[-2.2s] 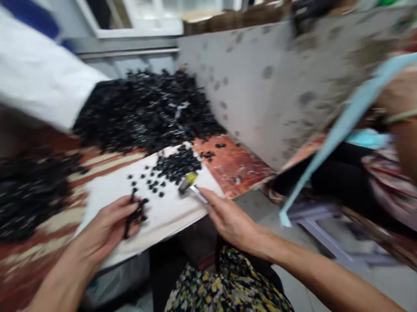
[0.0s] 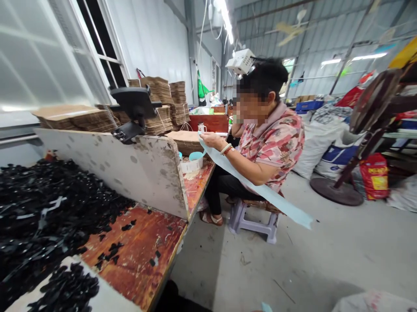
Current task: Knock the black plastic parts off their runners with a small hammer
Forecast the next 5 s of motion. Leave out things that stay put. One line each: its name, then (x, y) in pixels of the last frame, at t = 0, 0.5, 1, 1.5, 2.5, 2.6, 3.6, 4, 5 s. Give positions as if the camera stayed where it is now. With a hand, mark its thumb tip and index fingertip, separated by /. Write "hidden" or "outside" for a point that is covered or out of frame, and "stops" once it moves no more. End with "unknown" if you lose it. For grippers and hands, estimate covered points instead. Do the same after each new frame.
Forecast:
right hand: (195, 122)/(184, 130) outside outside outside outside outside outside outside outside

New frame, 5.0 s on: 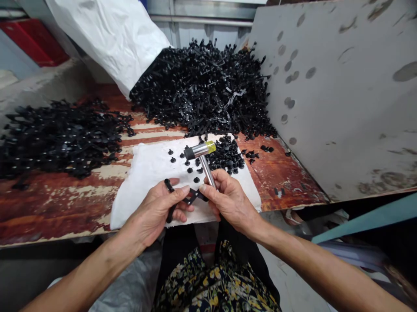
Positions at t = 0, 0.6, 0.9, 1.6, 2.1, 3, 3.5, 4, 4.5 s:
small hammer with yellow and black tips: (207, 170) (231, 173) (234, 180) (231, 182) (219, 181) (223, 167) (216, 175) (226, 184) (226, 185)
black plastic branched runner: (182, 198) (184, 178) (186, 180) (186, 181) (186, 180) (186, 181) (185, 181) (186, 189) (185, 187)
left hand: (199, 190)/(184, 181) (192, 174)/(184, 175) (192, 174)/(185, 176) (192, 174)/(185, 176) (193, 174)/(185, 173) (193, 173)/(184, 174) (191, 172)/(184, 173) (192, 170)/(186, 179) (191, 170)/(187, 180)
right hand: (199, 184)/(204, 185) (222, 185)/(225, 188) (226, 193)/(228, 197) (227, 193)/(227, 198) (231, 196)/(216, 174) (239, 197)/(219, 166) (238, 195)/(217, 171) (236, 199)/(225, 180) (237, 199)/(225, 180)

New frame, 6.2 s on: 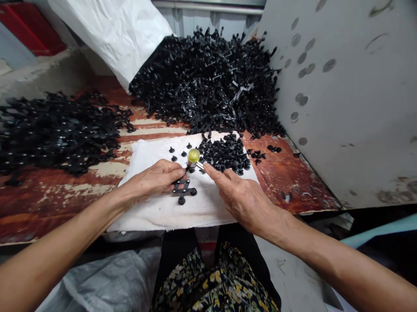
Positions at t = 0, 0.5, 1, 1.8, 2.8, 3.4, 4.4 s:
small hammer with yellow and black tips: (202, 166) (204, 163) (208, 162) (216, 162) (223, 166) (233, 183) (239, 189)
black plastic branched runner: (182, 188) (179, 187) (179, 186) (188, 184) (178, 191) (184, 194) (190, 194)
left hand: (193, 172)/(185, 182) (191, 173)/(179, 184) (189, 173)/(176, 183) (182, 160)/(179, 167) (195, 182)/(183, 188) (200, 190)/(187, 194) (208, 189)/(191, 195)

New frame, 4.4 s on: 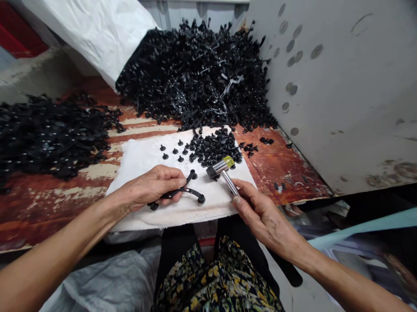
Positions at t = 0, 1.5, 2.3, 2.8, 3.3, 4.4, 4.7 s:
small hammer with yellow and black tips: (229, 183) (222, 175) (209, 155) (206, 171) (276, 160) (287, 155) (293, 153)
left hand: (196, 184)/(181, 192) (192, 187)/(178, 194) (191, 187)/(175, 195) (193, 187)/(176, 194) (101, 92)/(84, 110) (230, 117)/(227, 120) (239, 101)/(241, 102)
right hand: (236, 196)/(226, 183) (235, 194)/(221, 170) (231, 188)/(208, 156) (231, 190)/(210, 163) (270, 165)/(268, 161) (285, 160)/(276, 157) (296, 158)/(281, 156)

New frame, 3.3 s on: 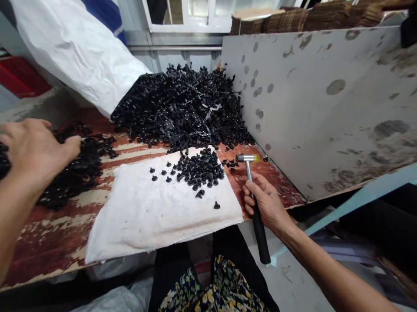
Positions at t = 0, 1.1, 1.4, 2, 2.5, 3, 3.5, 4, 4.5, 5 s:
small hammer with yellow and black tips: (250, 176) (258, 171) (263, 169) (263, 186) (231, 228) (225, 200) (185, 198) (194, 212) (217, 193) (230, 202)
black plastic branched runner: hidden hidden (223, 126) (229, 208) (220, 239) (202, 243) (188, 249) (191, 243) (182, 226) (184, 224)
left hand: (99, 130)/(83, 145) (211, 140)/(209, 142) (219, 126)/(220, 126) (225, 205)/(208, 215) (226, 237)/(222, 242) (211, 239)/(205, 237) (193, 243)/(192, 244) (202, 239)/(197, 240) (197, 216)/(185, 223) (203, 210)/(189, 217)
right hand: (244, 180)/(245, 177) (255, 176)/(252, 173) (262, 174)/(255, 172) (243, 206)/(244, 203) (220, 242)/(220, 242) (228, 215)/(222, 219) (208, 204)/(200, 202) (197, 225)/(202, 236) (212, 210)/(207, 206) (224, 214)/(220, 208)

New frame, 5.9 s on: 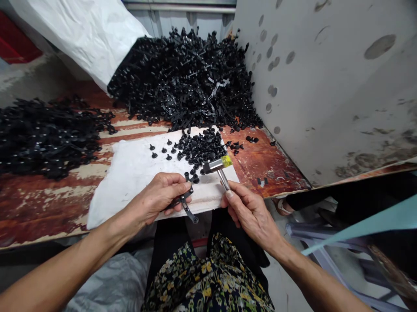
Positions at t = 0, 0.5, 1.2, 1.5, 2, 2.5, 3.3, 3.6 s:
small hammer with yellow and black tips: (223, 180) (223, 181) (222, 182) (222, 182) (222, 182) (221, 182) (219, 173) (223, 171)
right hand: (225, 191)/(215, 187) (227, 191)/(219, 179) (227, 193)/(218, 180) (228, 193)/(218, 180) (228, 193)/(218, 180) (226, 194)/(217, 180) (232, 193)/(212, 168) (234, 194)/(216, 165)

